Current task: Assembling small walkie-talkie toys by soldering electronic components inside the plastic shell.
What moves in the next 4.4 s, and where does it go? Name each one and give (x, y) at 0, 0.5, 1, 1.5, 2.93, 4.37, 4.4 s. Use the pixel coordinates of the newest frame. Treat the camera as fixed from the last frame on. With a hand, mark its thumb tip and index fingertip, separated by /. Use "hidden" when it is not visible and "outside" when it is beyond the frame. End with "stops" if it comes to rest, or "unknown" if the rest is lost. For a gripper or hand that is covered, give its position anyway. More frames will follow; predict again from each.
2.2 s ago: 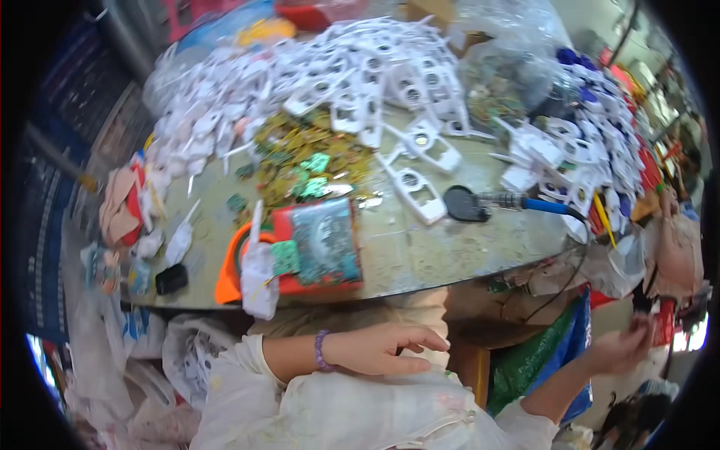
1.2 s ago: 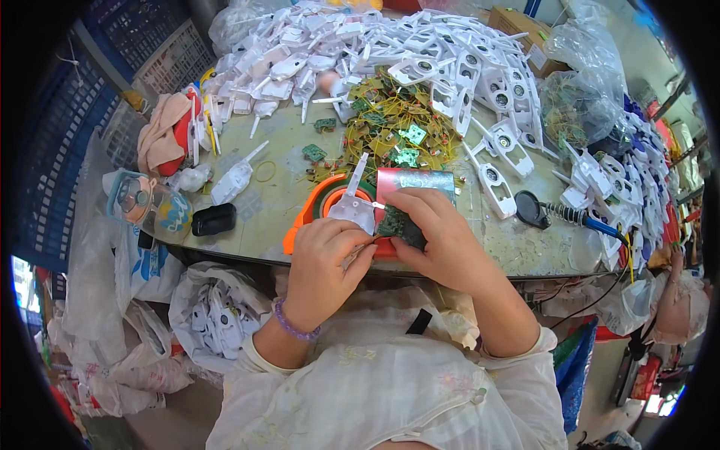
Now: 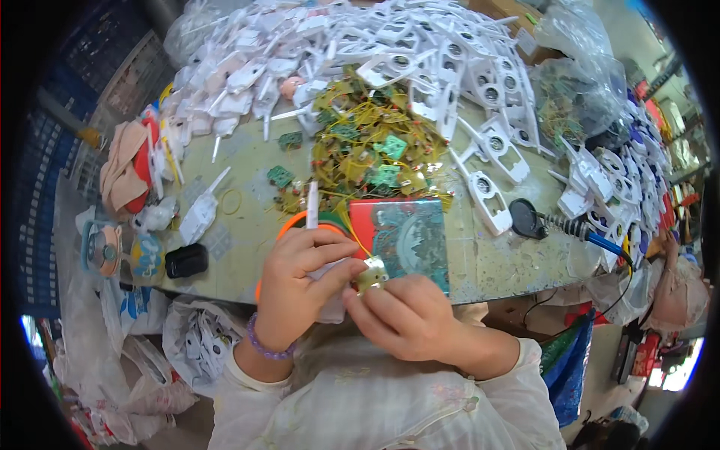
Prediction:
white walkie-talkie back shell: (324, 273) (320, 267) (311, 245) stops
white front shell with speaker: (487, 199) (487, 199) (493, 187) (410, 254) (388, 256) (399, 266) (399, 266)
left hand: (353, 265)/(351, 252) (358, 265)/(361, 242) (298, 247)/(297, 235) (314, 244)/(316, 228) (376, 298)/(381, 285) (366, 260)/(363, 259) (366, 260)/(363, 259)
right hand: (370, 311)/(353, 297) (349, 327)/(333, 313) (489, 214)/(496, 190) (444, 260)/(443, 236) (388, 304)/(410, 293) (620, 240)/(613, 240) (623, 240)/(615, 239)

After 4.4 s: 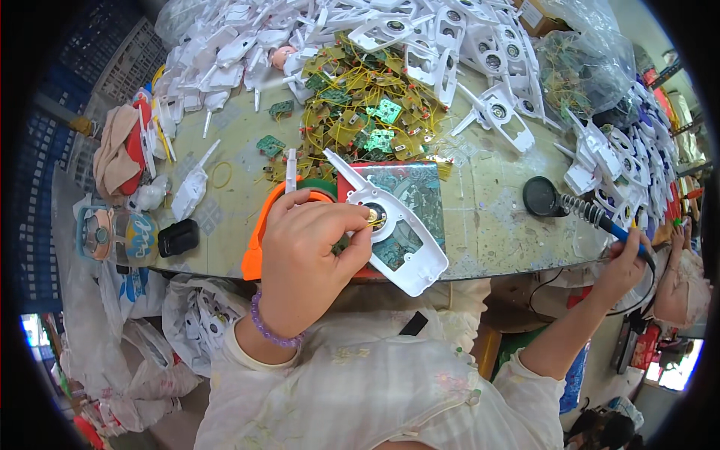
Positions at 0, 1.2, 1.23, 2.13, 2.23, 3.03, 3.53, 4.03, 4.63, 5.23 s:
blue-handled soldering iron: (602, 220) (485, 279) (485, 279) (485, 279) (484, 279) (481, 288) (467, 291) (538, 282) (526, 283) (489, 271)
right hand: (636, 229)/(628, 227) (563, 342)/(555, 303) (562, 342)/(554, 304) (563, 342)/(555, 304) (560, 341)/(553, 303) (550, 359)/(544, 321) (532, 375)/(532, 327) (597, 329)/(586, 304) (587, 339)/(577, 307) (556, 341)/(549, 306)

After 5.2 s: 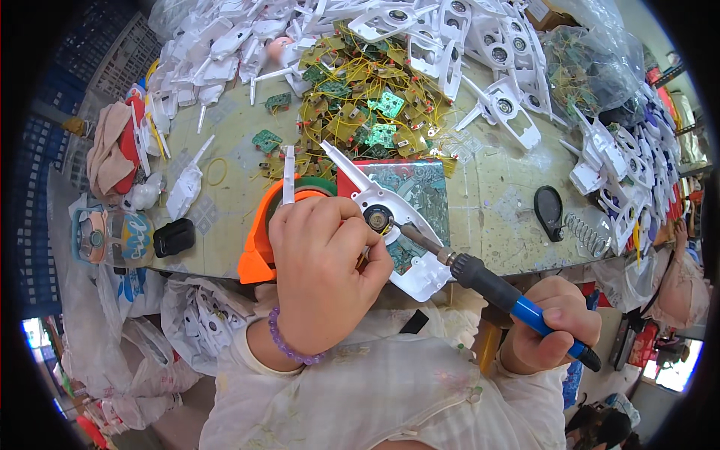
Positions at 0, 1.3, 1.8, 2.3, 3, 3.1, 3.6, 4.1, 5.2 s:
white walkie-talkie back shell: (289, 193) (289, 193) (289, 193) (289, 193) (304, 260) (306, 265) (315, 262) (188, 330) hidden
green circuit board with wires: hidden hidden (339, 247) (339, 247) (328, 262) hidden hidden hidden hidden
white front shell with speaker: (401, 238) (401, 238) (401, 238) (401, 238) (352, 241) (344, 247) (311, 262) (190, 325) hidden
blue-handled soldering iron: (495, 289) (627, 286) (606, 251) (594, 223) stops
left hand: (369, 246)/(365, 246) (370, 237)/(359, 217) (275, 262)/(264, 228) (277, 288)/(258, 286) (317, 295)/(336, 276) (314, 293)/(336, 271) (331, 295)/(349, 272) (199, 322)/(203, 317) (208, 74)/(203, 67)
right hand: (559, 353)/(554, 315) (645, 330)/(641, 317) (624, 255)/(616, 253) (466, 295)/(489, 268) (385, 285)/(409, 249) (376, 289)/(394, 263) (343, 355)/(322, 347) (360, 356)/(351, 362) (484, 224)/(488, 217)

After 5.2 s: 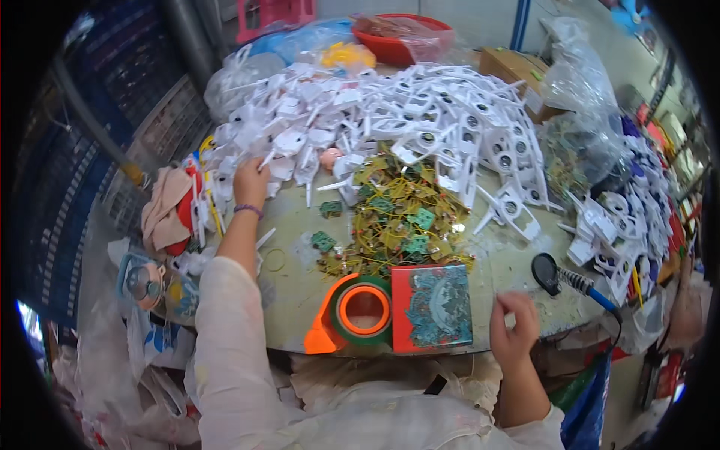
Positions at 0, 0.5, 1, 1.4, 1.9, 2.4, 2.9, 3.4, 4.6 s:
white walkie-talkie back shell: (254, 164) (305, 249) (356, 312) (361, 310) (367, 303) stops
white front shell with speaker: (515, 213) (516, 212) (505, 211) (501, 224) (483, 285) (488, 293) stops
green circuit board with wires: hidden hidden hidden hidden hidden (485, 231) (451, 277) (424, 300) (433, 302)
left hand: (264, 168)/(259, 160) (259, 186)/(263, 182) (328, 265)/(322, 250) (383, 324)/(373, 293) (388, 318)/(386, 308) (394, 323)/(391, 316) (398, 329)/(395, 321) (395, 331)/(392, 326) (411, 320)/(409, 315)
right hand: (496, 305)/(498, 299) (506, 212)/(508, 199) (501, 225)/(506, 207) (505, 226)/(505, 211) (477, 260)/(478, 252) (498, 235)/(502, 227) (466, 279)/(467, 266) (434, 313)/(427, 294) (595, 305)/(608, 307)

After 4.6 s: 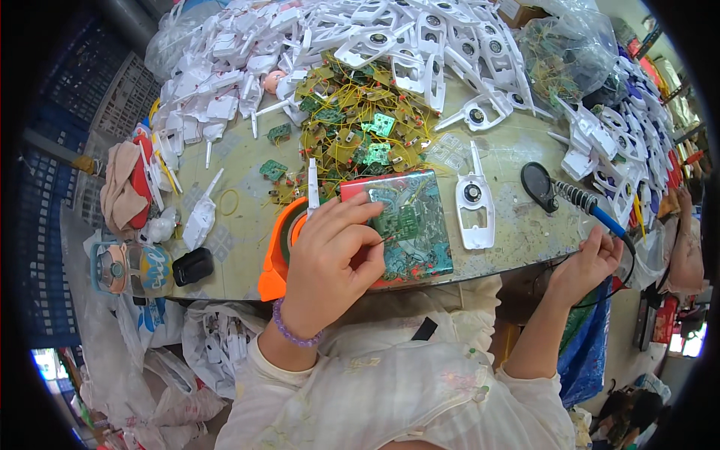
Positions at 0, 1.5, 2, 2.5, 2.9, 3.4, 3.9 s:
blue-handled soldering iron: (592, 208) (622, 219) (545, 301) (453, 333) (441, 324) (436, 323) (438, 318)
green circuit board with wires: (398, 222) (376, 243) stops
left hand: (374, 247)/(370, 241) (346, 283)/(349, 269) (352, 274)/(349, 267) stops
right hand: (600, 229)/(614, 234) (649, 229)/(641, 226) (607, 366)/(600, 331) (491, 415)/(505, 372) (487, 407)/(490, 362) (482, 404)/(485, 359) (475, 381)/(490, 352)

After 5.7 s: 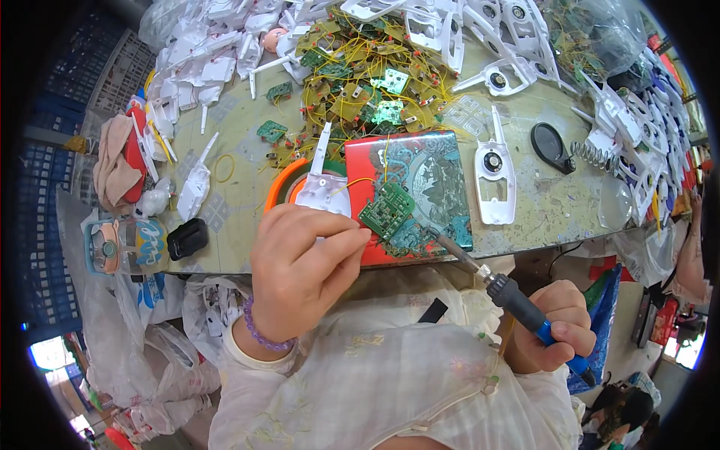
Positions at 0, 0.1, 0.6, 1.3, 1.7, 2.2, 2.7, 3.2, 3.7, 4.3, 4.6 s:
blue-handled soldering iron: (520, 306) (519, 305) (517, 304) (505, 309) (496, 325) (485, 324) (479, 323) (473, 329) (458, 346) (456, 346) (472, 348)
green circuit board with wires: (387, 210) (387, 209) (398, 212) (371, 221) (376, 229) stops
left hand: (359, 248)/(363, 238) (347, 239)/(350, 228) (370, 247)/(376, 234) (361, 248)/(358, 240) (354, 258)/(351, 254) stops
right hand: (561, 365)/(555, 330) (561, 363)/(556, 329) (561, 364)/(553, 326) (546, 374)/(543, 329) (539, 391)/(536, 348) (528, 391)/(525, 347) (522, 391)/(519, 350) (494, 402)/(513, 361) (471, 427)/(485, 387) (471, 425)/(485, 385) (491, 424)/(498, 385)

